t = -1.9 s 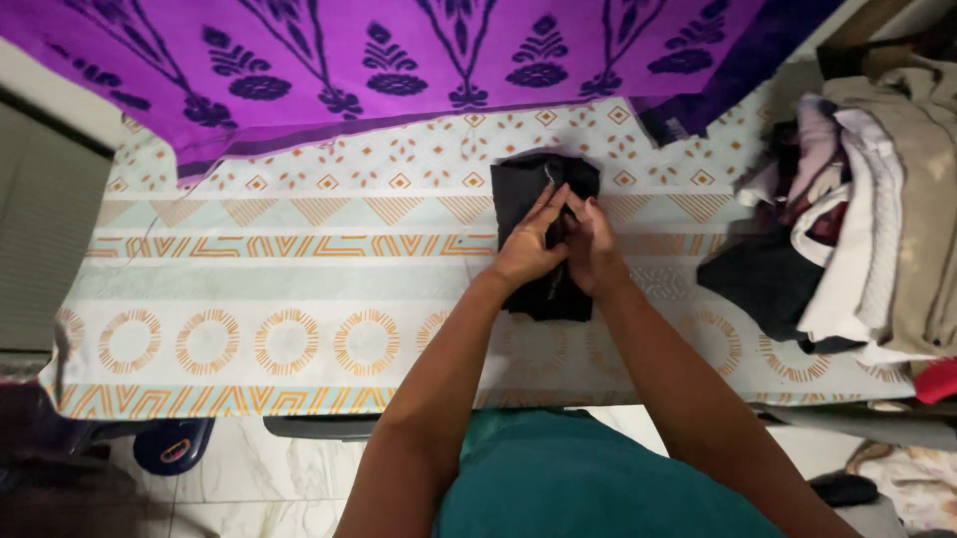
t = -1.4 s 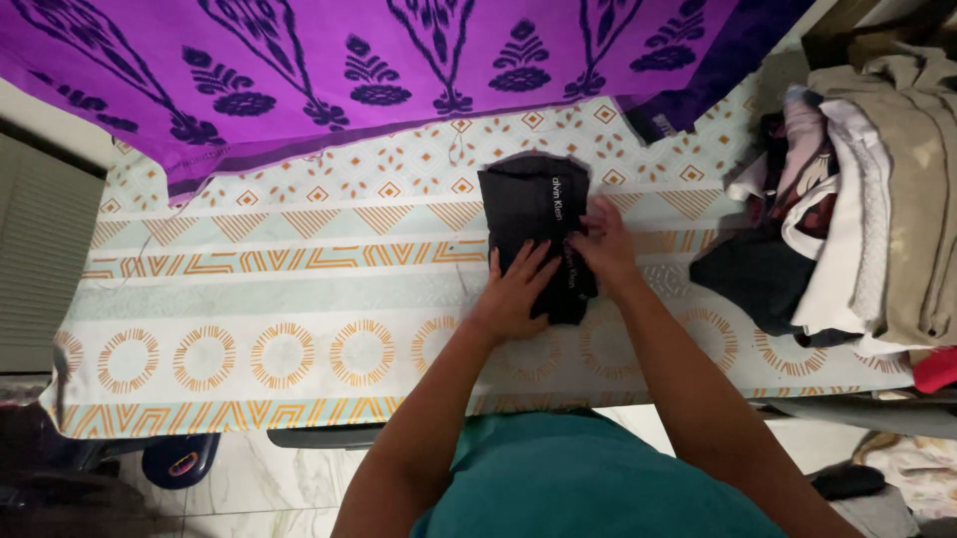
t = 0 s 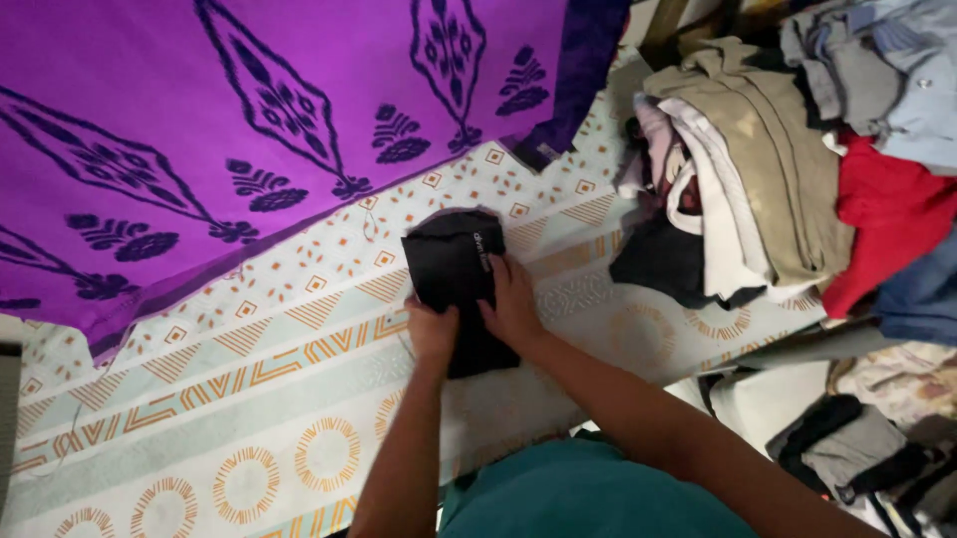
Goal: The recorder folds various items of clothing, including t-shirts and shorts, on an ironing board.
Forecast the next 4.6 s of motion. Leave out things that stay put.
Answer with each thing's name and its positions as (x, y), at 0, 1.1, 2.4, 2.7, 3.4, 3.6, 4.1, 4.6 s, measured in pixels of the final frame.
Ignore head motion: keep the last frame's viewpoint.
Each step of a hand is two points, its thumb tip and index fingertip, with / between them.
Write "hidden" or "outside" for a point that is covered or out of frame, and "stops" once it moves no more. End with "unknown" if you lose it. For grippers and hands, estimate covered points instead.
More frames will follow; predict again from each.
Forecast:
black Calvin Klein boxer briefs: (461, 288) (772, 291) outside outside outside stops
light blue shorts with striped waistband: (905, 75) (905, 75) (905, 75) (905, 75) (905, 75) (905, 75) (905, 75) outside
left hand: (450, 305)/(416, 291) (706, 295)/(732, 234) outside outside outside outside (908, 231)/(882, 193) (862, 207)/(839, 177)
right hand: (481, 300)/(494, 254) (816, 286)/(824, 247) outside outside outside outside outside (934, 214)/outside

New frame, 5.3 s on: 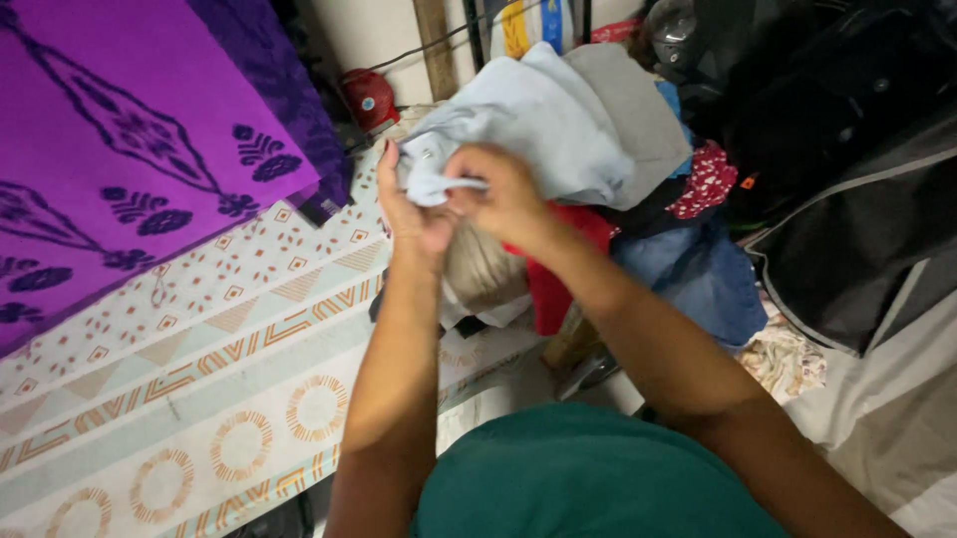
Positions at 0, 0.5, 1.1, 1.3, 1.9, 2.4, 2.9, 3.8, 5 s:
light blue shorts with striped waistband: (523, 131) (452, 195) (351, 311) (350, 311) (337, 316) (334, 310) (348, 309) (337, 307) (345, 288)
left hand: (383, 145)/(425, 141) (333, 214)/(352, 204) (249, 326)/(210, 315) (271, 333)/(239, 329) (213, 339)/(227, 349) (237, 302)/(224, 297) (264, 293)/(239, 280) (233, 316)/(225, 280) (229, 326)/(206, 316)
right hand: (457, 192)/(457, 176) (388, 259)/(386, 245) (375, 314)/(371, 308) (390, 317)/(385, 305) (373, 322)/(363, 285) (361, 293)/(360, 286) (374, 283)/(373, 250) (430, 272)/(414, 257) (461, 291)/(476, 294)

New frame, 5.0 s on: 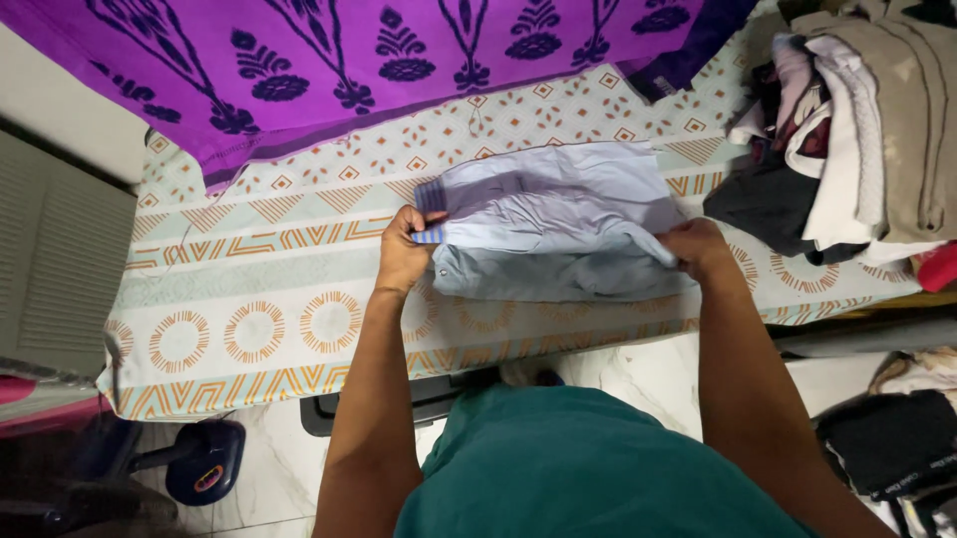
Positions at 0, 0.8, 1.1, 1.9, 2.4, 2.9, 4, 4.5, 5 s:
light blue shorts with striped waistband: (550, 224) (547, 224) (543, 235) (541, 225) (544, 214) (542, 212) (532, 234) stops
left hand: (435, 242)/(421, 229) (412, 195)/(388, 189) (423, 211)/(385, 197) (416, 228)/(393, 213) (445, 231)/(437, 231) (442, 237)/(419, 211) (515, 263)/(500, 216) (513, 270)/(494, 217) (515, 272)/(497, 217)
right hand: (652, 245)/(669, 252) (687, 128)/(695, 112) (654, 157)/(662, 144) (638, 227)/(659, 207) (653, 220)/(670, 213) (661, 232)/(675, 229) (619, 204)/(632, 190) (586, 188)/(584, 169) (541, 218)/(544, 181)

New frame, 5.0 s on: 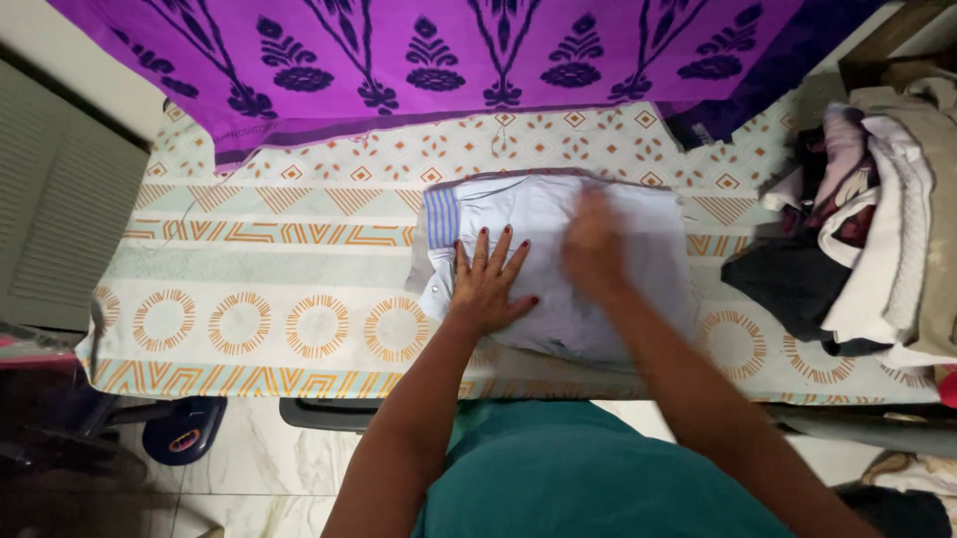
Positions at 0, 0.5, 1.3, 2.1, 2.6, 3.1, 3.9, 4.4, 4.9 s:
light blue shorts with striped waistband: (553, 266) (544, 267) (556, 284) (559, 284) (561, 275) (564, 274) (606, 280) (614, 267) (621, 277)
left hand: (536, 302)/(526, 243) (472, 273)/(449, 228) (465, 268)/(437, 232) (465, 305)/(457, 298) (458, 274)/(402, 242) (457, 279)/(430, 252) (588, 254)/(554, 215) (652, 370)/(671, 293) (608, 348)/(643, 323)
right hand: (570, 247)/(579, 210) (573, 232)/(593, 197) (547, 265)/(553, 204) (604, 285)/(591, 260) (522, 294)/(534, 247) (519, 290)/(533, 245) (623, 226)/(569, 220) (670, 273)/(660, 266) (678, 271)/(674, 247)

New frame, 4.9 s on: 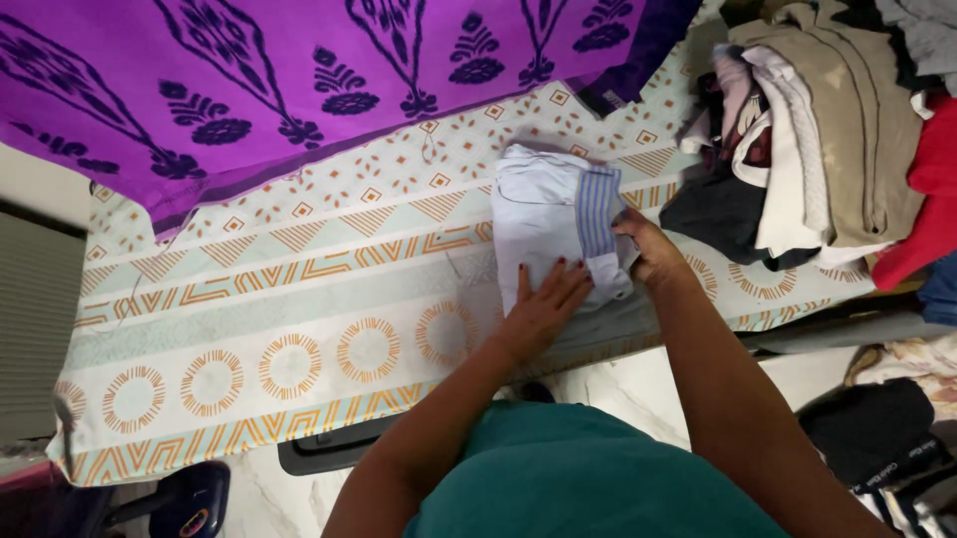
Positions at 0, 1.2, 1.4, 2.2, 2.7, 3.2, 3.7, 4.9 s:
light blue shorts with striped waistband: (561, 242) (547, 286) (556, 294) (553, 270) (572, 268) (790, 312) outside outside
left hand: (562, 310)/(587, 280) (543, 259)/(534, 214) (549, 268)/(531, 210) (551, 287)/(489, 246) (532, 267)/(539, 257) (733, 278)/(744, 265) outside outside
right hand: (612, 227)/(604, 206) (545, 255)/(550, 216) (546, 258)/(552, 214) (581, 285)/(621, 235) (617, 277)/(616, 276) (868, 344)/(887, 313) outside outside

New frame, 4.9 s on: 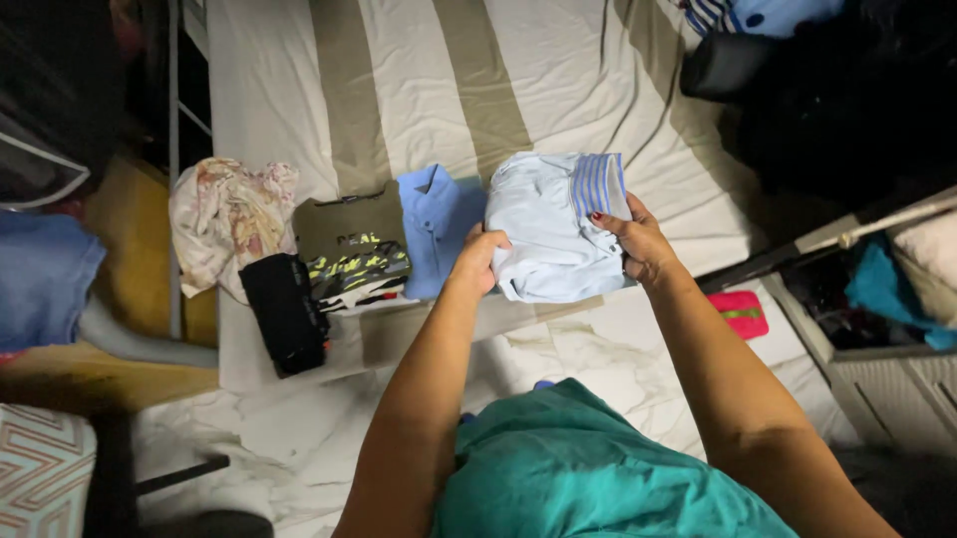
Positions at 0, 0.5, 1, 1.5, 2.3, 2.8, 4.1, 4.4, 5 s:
light blue shorts with striped waistband: (556, 224) (549, 222) (555, 254) (555, 254) hidden hidden hidden hidden hidden
left hand: (507, 246)/(509, 222) (512, 253)/(477, 223) (483, 257)/(439, 237) (435, 298)/(374, 287) (219, 472)/(94, 522) (59, 458)/outside outside outside outside
right hand: (594, 222)/(599, 194) (589, 220)/(610, 188) (534, 241)/(535, 223) (476, 268)/(463, 243) (227, 429)/(175, 405) (41, 378)/outside outside outside outside

